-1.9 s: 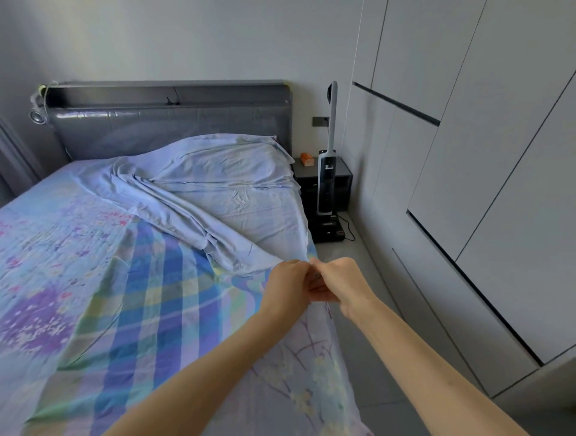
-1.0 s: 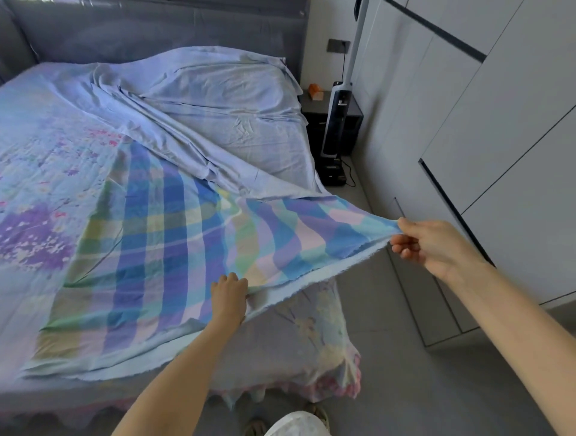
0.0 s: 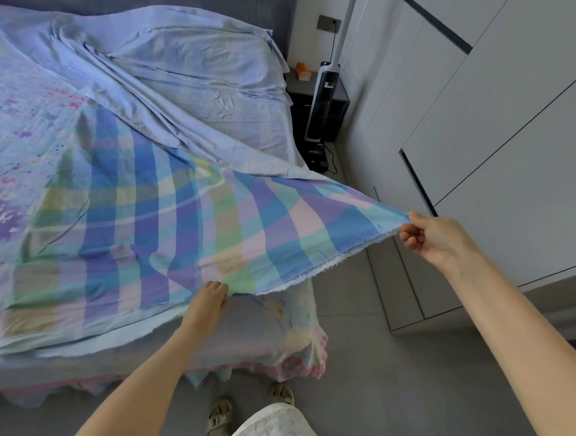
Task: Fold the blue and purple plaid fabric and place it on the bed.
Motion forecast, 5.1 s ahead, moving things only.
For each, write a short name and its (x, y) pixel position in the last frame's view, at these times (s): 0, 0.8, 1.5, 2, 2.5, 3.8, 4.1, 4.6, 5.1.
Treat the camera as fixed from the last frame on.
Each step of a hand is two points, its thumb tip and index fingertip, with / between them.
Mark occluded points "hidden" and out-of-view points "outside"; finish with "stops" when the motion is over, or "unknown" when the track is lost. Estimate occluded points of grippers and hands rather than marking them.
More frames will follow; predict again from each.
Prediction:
blue and purple plaid fabric sheet: (193, 180) (198, 220) (191, 239) (170, 238) (147, 239) (129, 232) (108, 228) (126, 233) (126, 233)
left hand: (217, 304)/(221, 305) (148, 399)/(165, 381) (92, 387)/(100, 375) (10, 351)/(5, 330) outside outside outside outside (78, 353)/(88, 341)
right hand: (407, 212)/(402, 218) (359, 331)/(350, 344) (216, 354)/(220, 343) (138, 351)/(134, 338) (145, 360)/(136, 354) (49, 334)/(54, 337) (55, 341)/(60, 343) (74, 364)/(78, 363) (182, 370)/(180, 372)

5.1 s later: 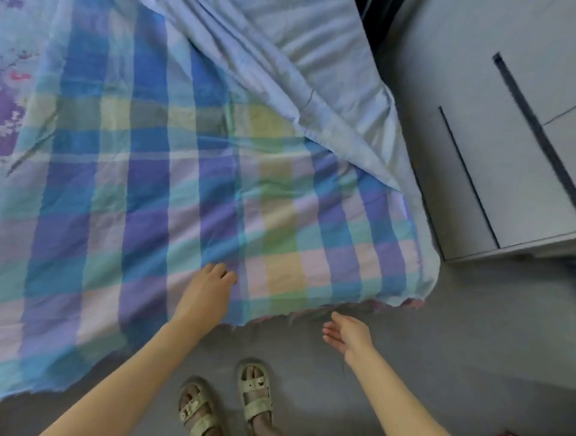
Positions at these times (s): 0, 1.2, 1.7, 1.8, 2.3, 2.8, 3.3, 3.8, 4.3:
blue and purple plaid fabric sheet: (225, 144) (304, 185) (314, 217) (302, 219) (290, 183) (265, 118) (265, 118) (265, 118) (257, 99)
left hand: (214, 305)/(227, 292) (394, 183)/(394, 189) (442, 192)/(439, 200) (418, 196)/(417, 202) (418, 193)/(423, 178) (438, 159)/(448, 159) (443, 163)/(458, 154) (350, 129)/(341, 143) (320, 106)/(328, 110)
right hand: (331, 316)/(332, 319) (441, 295)/(458, 302) (460, 314)/(472, 321) (444, 312)/(454, 318) (468, 283)/(462, 278) (552, 196)/(541, 193) outside/(574, 121) (448, 73)/(445, 78) (369, 56)/(370, 60)

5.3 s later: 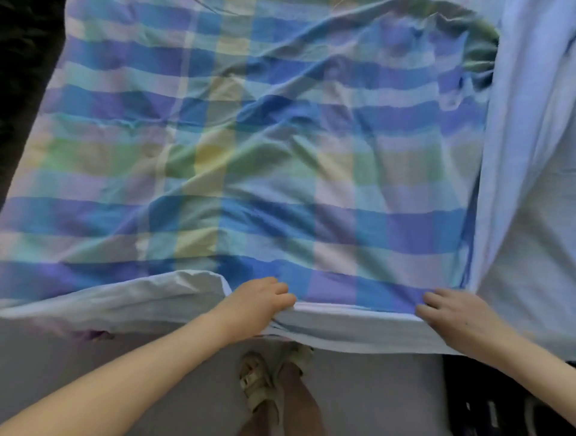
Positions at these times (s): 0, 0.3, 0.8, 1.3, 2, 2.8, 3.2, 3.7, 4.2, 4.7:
blue and purple plaid fabric sheet: (324, 162) (312, 175) (288, 185) (287, 192) (356, 189) (465, 194) (461, 199) (488, 209) (512, 199) outside
left hand: (261, 308)/(278, 306) (215, 322)/(217, 312) (161, 302)/(154, 313) (157, 294)/(153, 308) (250, 283)/(252, 280) (398, 259)/(391, 241) (404, 271)/(395, 238) (415, 255)/(404, 239) outside outside
right hand: (438, 322)/(428, 313) (395, 359)/(379, 343) (386, 377)/(366, 352) (382, 365)/(362, 365) (406, 323)/(405, 323) (543, 334)/(543, 333) (574, 261)/outside outside outside outside

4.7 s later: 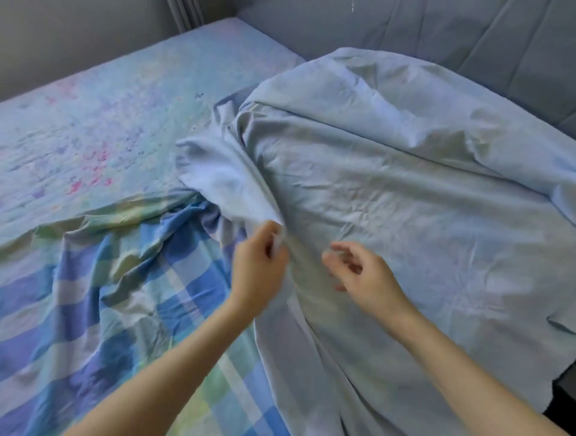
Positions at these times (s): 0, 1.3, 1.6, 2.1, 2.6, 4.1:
blue and purple plaid fabric sheet: (261, 279) (280, 199) (337, 201) (373, 203) (385, 222) hidden
left hand: (276, 243)/(271, 250) outside (529, 241)/(550, 228) (508, 260)/(516, 257) (484, 279)/(509, 273) unknown
right hand: (318, 251)/(324, 242) (385, 190)/(383, 191) outside/(552, 181) outside outside unknown

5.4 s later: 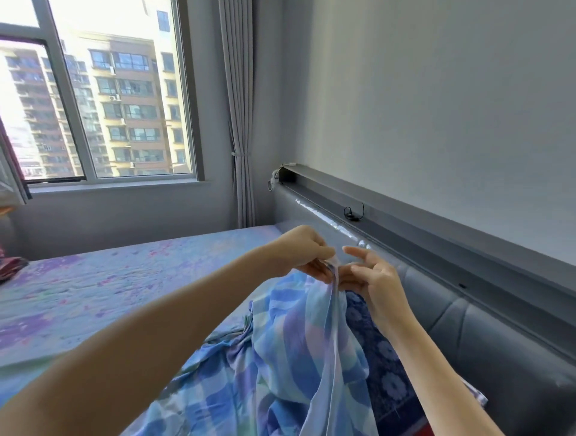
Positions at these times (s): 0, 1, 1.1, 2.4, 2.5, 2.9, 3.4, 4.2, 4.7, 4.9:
blue and purple plaid fabric sheet: (279, 369) outside outside hidden hidden hidden hidden outside outside outside
left hand: (331, 253)/(330, 264) (168, 254)/(173, 268) (50, 289)/(63, 304) unknown
right hand: (351, 265)/(338, 250) (203, 198)/(203, 194) (108, 229)/(109, 226) unknown

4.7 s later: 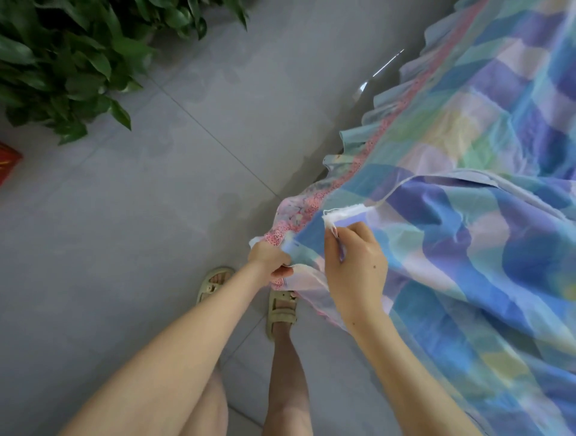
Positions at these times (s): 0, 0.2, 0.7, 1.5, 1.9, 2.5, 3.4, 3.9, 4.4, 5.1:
blue and purple plaid fabric sheet: (477, 234) (479, 236) (501, 246) (536, 231) (544, 250) outside outside (490, 267) stops
left hand: (285, 262)/(280, 255) (287, 245)/(289, 243) (298, 245)/(312, 243) (308, 243)/(301, 240) (311, 249)/(306, 251) (375, 275)/(376, 290) (468, 338)/(466, 342) (513, 153)/(537, 166) outside outside
right hand: (333, 232)/(334, 256) (326, 243)/(324, 255) (313, 262)/(306, 246) (416, 228)/(434, 252) (340, 263)/(336, 271) (317, 320)/(328, 286) (406, 384)/(416, 380) (421, 302)/(413, 286) (517, 217)/(537, 218) (552, 169)/(558, 173)

